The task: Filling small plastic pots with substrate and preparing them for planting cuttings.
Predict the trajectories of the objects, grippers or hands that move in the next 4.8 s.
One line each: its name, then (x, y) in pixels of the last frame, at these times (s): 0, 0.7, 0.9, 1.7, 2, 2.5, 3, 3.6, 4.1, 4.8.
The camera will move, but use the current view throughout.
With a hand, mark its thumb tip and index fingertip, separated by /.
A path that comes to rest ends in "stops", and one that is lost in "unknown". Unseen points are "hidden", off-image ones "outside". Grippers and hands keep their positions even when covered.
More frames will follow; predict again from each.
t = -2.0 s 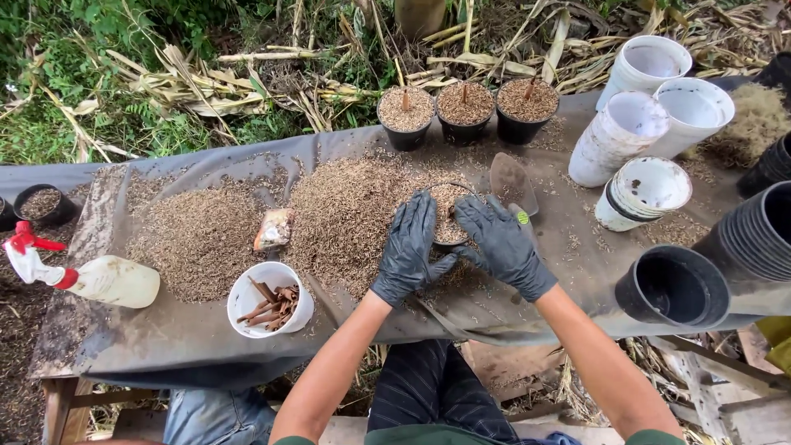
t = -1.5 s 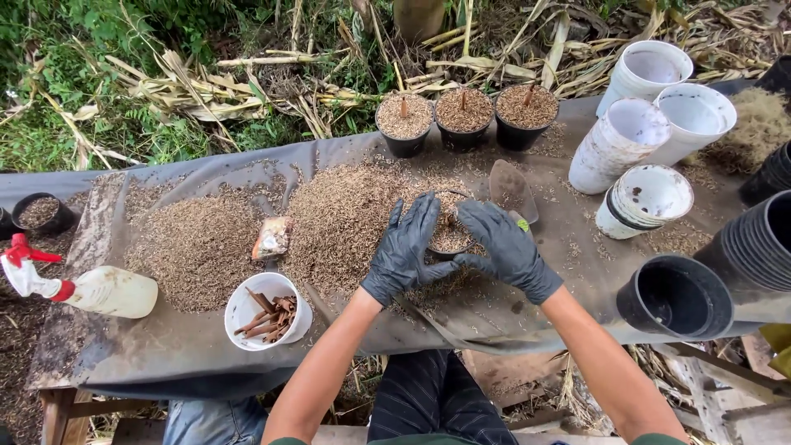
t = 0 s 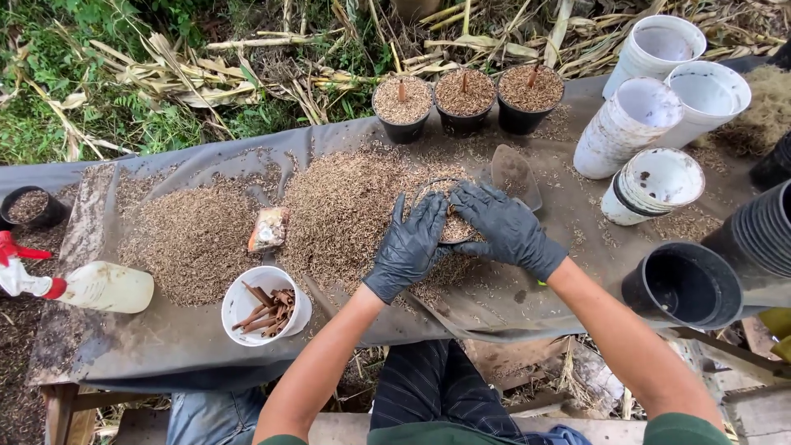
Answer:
left hand: (448, 253)/(448, 207) (438, 246)/(449, 218) (444, 248)/(445, 208) (455, 247)/(446, 208) (461, 249)/(442, 190) (468, 259)/(452, 191) (470, 246)/(452, 187) (453, 250)/(446, 194) (439, 244)/(440, 213) (447, 241)/(446, 228)
right hand: (456, 254)/(449, 199) (449, 250)/(456, 212) (450, 251)/(460, 209) (446, 258)/(443, 198) (446, 256)/(442, 195) (453, 254)/(460, 178) (451, 252)/(456, 182) (458, 246)/(457, 206) (461, 247)/(453, 230) (451, 245)/(449, 224)

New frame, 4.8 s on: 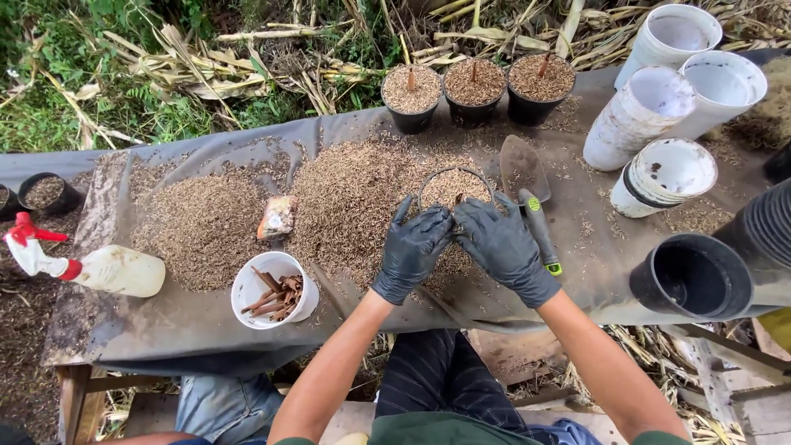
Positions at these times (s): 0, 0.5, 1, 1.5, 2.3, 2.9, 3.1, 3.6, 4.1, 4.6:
left hand: (453, 232)/(453, 219) (453, 235)/(450, 214) (457, 221)/(452, 167) (463, 238)/(455, 182) (461, 244)/(438, 189) (454, 241)/(441, 202) (450, 239)/(440, 212) (469, 242)/(451, 202) (457, 245)/(452, 201) (466, 241)/(453, 197)
right hand: (457, 236)/(456, 215) (451, 243)/(454, 211) (452, 229)/(456, 156) (450, 225)/(451, 177) (459, 235)/(470, 190) (471, 234)/(475, 210) (474, 234)/(473, 225) (468, 233)/(466, 210) (462, 235)/(462, 213) (463, 235)/(466, 197)

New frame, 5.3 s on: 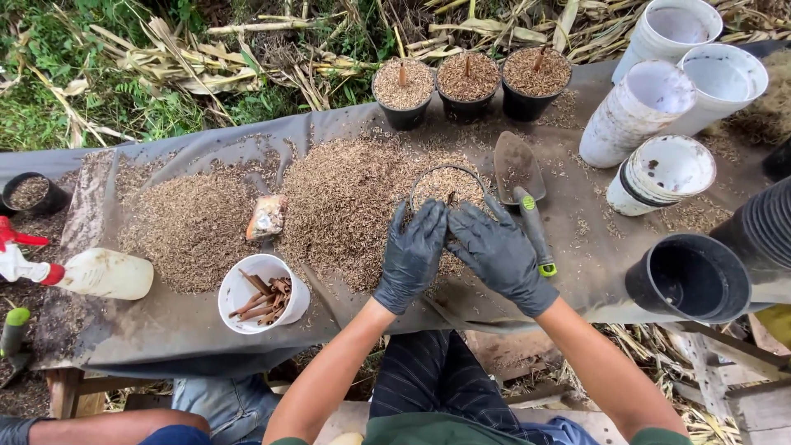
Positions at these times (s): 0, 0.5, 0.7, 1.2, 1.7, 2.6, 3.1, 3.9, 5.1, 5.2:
black plastic pot with substrate and cutting: (449, 200) (449, 200) (449, 200) (449, 200) (449, 200) (449, 204) (390, 159) (379, 174) (447, 210) (447, 210)
left hand: (441, 238)/(448, 215) (441, 233)/(430, 191) (457, 241)/(436, 176) (457, 243)/(451, 183) (454, 245)/(435, 192) (471, 232)/(422, 171) (424, 184)/(343, 124) (416, 207)/(331, 141) (475, 241)/(423, 182) (477, 240)/(421, 181)
right hand: (449, 245)/(446, 219) (442, 241)/(450, 212) (453, 224)/(454, 173) (448, 224)/(444, 182) (450, 239)/(462, 192) (487, 212)/(478, 188) (409, 215)/(417, 184) (422, 238)/(426, 210) (447, 157)/(452, 146) (448, 160)/(452, 150)

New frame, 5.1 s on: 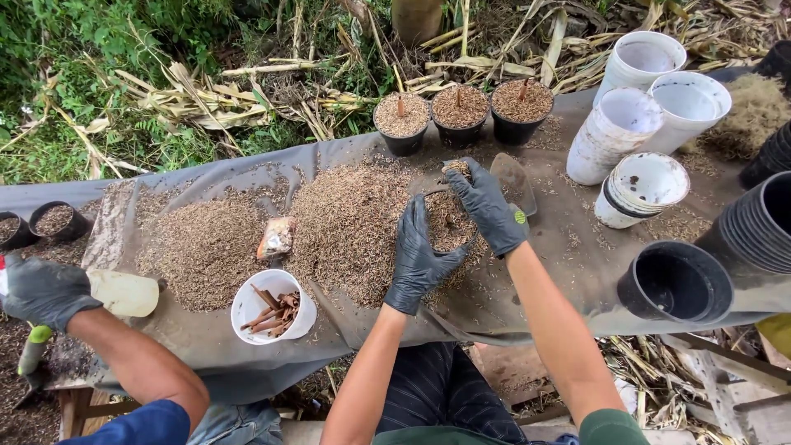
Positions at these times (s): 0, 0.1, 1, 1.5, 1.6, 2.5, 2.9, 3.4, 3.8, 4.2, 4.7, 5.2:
black plastic pot with substrate and cutting: (445, 222) (444, 222) (445, 225) (445, 224) (445, 223) (446, 220) (443, 220) (445, 219) (445, 219) (448, 217) (407, 187) (435, 209)
left hand: (471, 250)/(421, 196) (472, 248)/(419, 196) (474, 248)/(428, 197) (472, 248)/(425, 192) (475, 247)/(419, 193) (471, 250)/(427, 186) (472, 248)/(423, 184) (470, 244)/(424, 184) (469, 250)/(422, 185) (458, 246)/(431, 181) (433, 201)/(371, 150) (459, 238)/(404, 171)
right hand: (443, 174)/(447, 164) (444, 177)/(447, 168) (457, 178)/(458, 170) (463, 181)/(480, 170) (457, 181)/(459, 170) (465, 192)/(464, 183) (471, 192)/(470, 181) (466, 180)/(456, 175) (476, 208)/(472, 191) (484, 235)/(479, 215) (411, 267)/(418, 237) (475, 217)/(474, 210)

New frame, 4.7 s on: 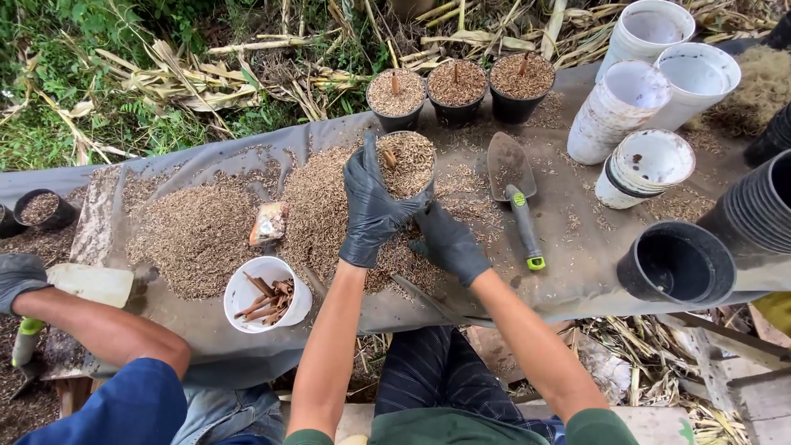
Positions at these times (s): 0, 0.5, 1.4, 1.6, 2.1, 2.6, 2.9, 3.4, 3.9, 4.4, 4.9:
black plastic pot with substrate and cutting: (403, 168) (432, 191) (437, 199) stops
left hand: (430, 183)/(364, 129) (457, 221)/(399, 151) (465, 224)/(398, 179) (457, 226)/(398, 189) (461, 225)/(403, 186) (460, 220)/(404, 185) (467, 222)/(404, 184) (461, 215)/(421, 171) (452, 214)/(431, 167) stops
right hand: (407, 251)/(415, 220) (473, 198)/(473, 191) (452, 218)/(444, 200) (439, 218)/(433, 196) (439, 218)/(436, 209) (430, 208)/(432, 210) (451, 197)/(445, 189) (463, 184)/(462, 154) (438, 214)/(434, 173) stops

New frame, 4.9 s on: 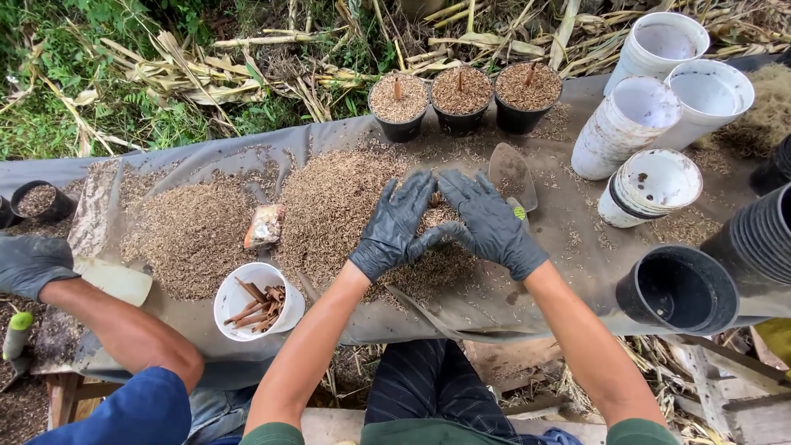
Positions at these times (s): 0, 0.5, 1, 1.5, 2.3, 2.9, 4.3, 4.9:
left hand: (450, 231)/(437, 179) (448, 243)/(436, 193) (439, 253)/(436, 207) (453, 267)/(446, 219) (453, 270)/(443, 223) (444, 242)/(414, 194) (447, 227)/(440, 176) (446, 233)/(438, 184)
right hand: (434, 235)/(434, 182) (446, 249)/(447, 196) (441, 263)/(441, 210) (449, 267)/(447, 219) (448, 265)/(439, 227) (442, 248)/(450, 200) (435, 230)/(439, 183) (444, 249)/(442, 193)

